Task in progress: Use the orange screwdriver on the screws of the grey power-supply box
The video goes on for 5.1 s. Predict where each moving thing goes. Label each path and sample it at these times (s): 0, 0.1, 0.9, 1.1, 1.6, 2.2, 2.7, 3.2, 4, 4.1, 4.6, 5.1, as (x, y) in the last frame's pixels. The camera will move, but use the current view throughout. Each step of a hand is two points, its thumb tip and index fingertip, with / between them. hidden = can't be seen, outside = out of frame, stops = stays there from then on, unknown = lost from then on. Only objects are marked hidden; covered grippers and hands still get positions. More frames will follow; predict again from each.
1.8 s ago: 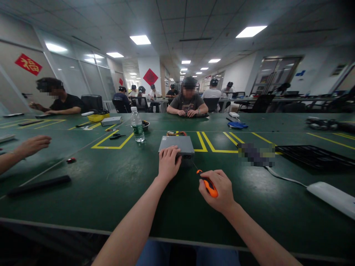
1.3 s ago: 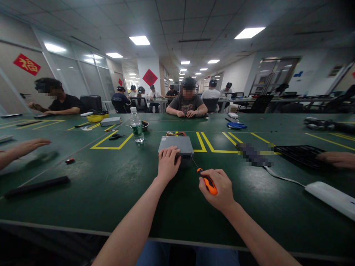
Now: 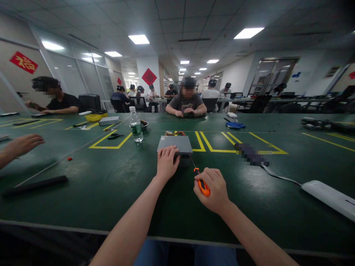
right hand: (197, 182)/(198, 181) (198, 178)/(199, 175) (197, 183)/(196, 180) (198, 178)/(198, 173) (196, 179)/(197, 176) (195, 181)/(195, 177) (196, 180)/(198, 179) (196, 182)/(197, 183) (197, 180)/(198, 178) (197, 182)/(196, 181) stops

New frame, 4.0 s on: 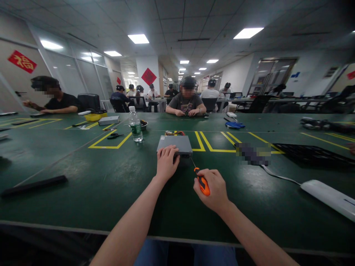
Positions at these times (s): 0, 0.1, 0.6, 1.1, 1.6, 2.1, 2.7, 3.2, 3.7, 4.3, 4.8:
orange and black screwdriver: (199, 177) (199, 177) (198, 177) (198, 177) (199, 177) (198, 177) (192, 180) (190, 179) stops
right hand: (197, 180)/(198, 177) (197, 182)/(196, 180) (196, 183)/(195, 181) (197, 182)/(196, 181) (197, 182)/(196, 180) (196, 182)/(196, 180) (190, 184)/(190, 182) (188, 182)/(187, 180) (187, 184)/(185, 183) stops

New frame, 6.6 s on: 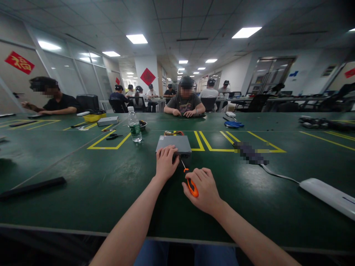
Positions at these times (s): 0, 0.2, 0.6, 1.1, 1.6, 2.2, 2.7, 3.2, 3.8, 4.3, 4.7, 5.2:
orange and black screwdriver: (189, 178) (188, 178) (189, 177) (189, 177) (190, 176) (188, 179) (187, 179) (187, 179) (189, 176) (189, 177) (189, 179) (201, 175)
right hand: (186, 184)/(186, 180) (187, 183)/(186, 179) (186, 182)/(186, 176) (187, 182)/(186, 177) (187, 182)/(187, 176) (188, 184)/(184, 180) (188, 185)/(183, 180) (188, 185)/(184, 182) (188, 181)/(186, 177) (186, 181)/(186, 175) (189, 184)/(184, 180) (198, 177)/(198, 177)

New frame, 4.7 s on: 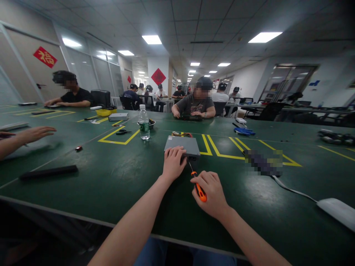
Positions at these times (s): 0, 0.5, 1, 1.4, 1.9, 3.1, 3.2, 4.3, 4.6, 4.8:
orange and black screwdriver: (196, 182) (210, 180) (207, 180) stops
right hand: (196, 187)/(192, 183) (207, 182)/(206, 181) (204, 182)/(203, 182) (202, 181)/(204, 177) (202, 184)/(203, 181) (204, 182)/(205, 181) (204, 181)/(206, 179) (205, 182)/(205, 178) (200, 185)/(202, 183) (203, 182)/(204, 180)

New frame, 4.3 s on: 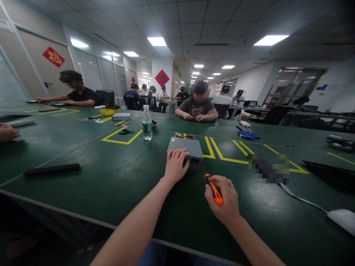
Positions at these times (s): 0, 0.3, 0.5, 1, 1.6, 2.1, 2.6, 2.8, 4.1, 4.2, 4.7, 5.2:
orange and black screwdriver: (211, 184) (208, 185) (210, 185) (211, 184) (211, 184) (212, 184) (209, 184) (209, 186) (198, 184) (198, 185) (198, 185) (193, 186)
right hand: (208, 186)/(209, 182) (203, 189)/(205, 188) (206, 187)/(207, 184) (209, 186)/(210, 182) (208, 186)/(210, 182) (207, 186)/(209, 182) (205, 186)/(207, 184) (206, 189)/(206, 188) (197, 192)/(195, 187) (195, 193)/(195, 186) (196, 191)/(195, 190) (191, 193)/(190, 186)

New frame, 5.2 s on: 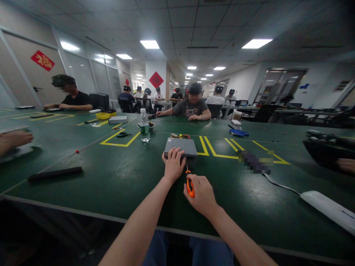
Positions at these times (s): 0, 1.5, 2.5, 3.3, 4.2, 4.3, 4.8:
orange and black screwdriver: (189, 180) (190, 177) (190, 177) (188, 178) (192, 179) (197, 180) (204, 179)
right hand: (187, 185)/(186, 180) (187, 181)/(190, 174) (187, 180)/(190, 174) (185, 183)/(184, 176) (191, 183)/(190, 176) (196, 185)/(194, 179) (201, 183)/(200, 177)

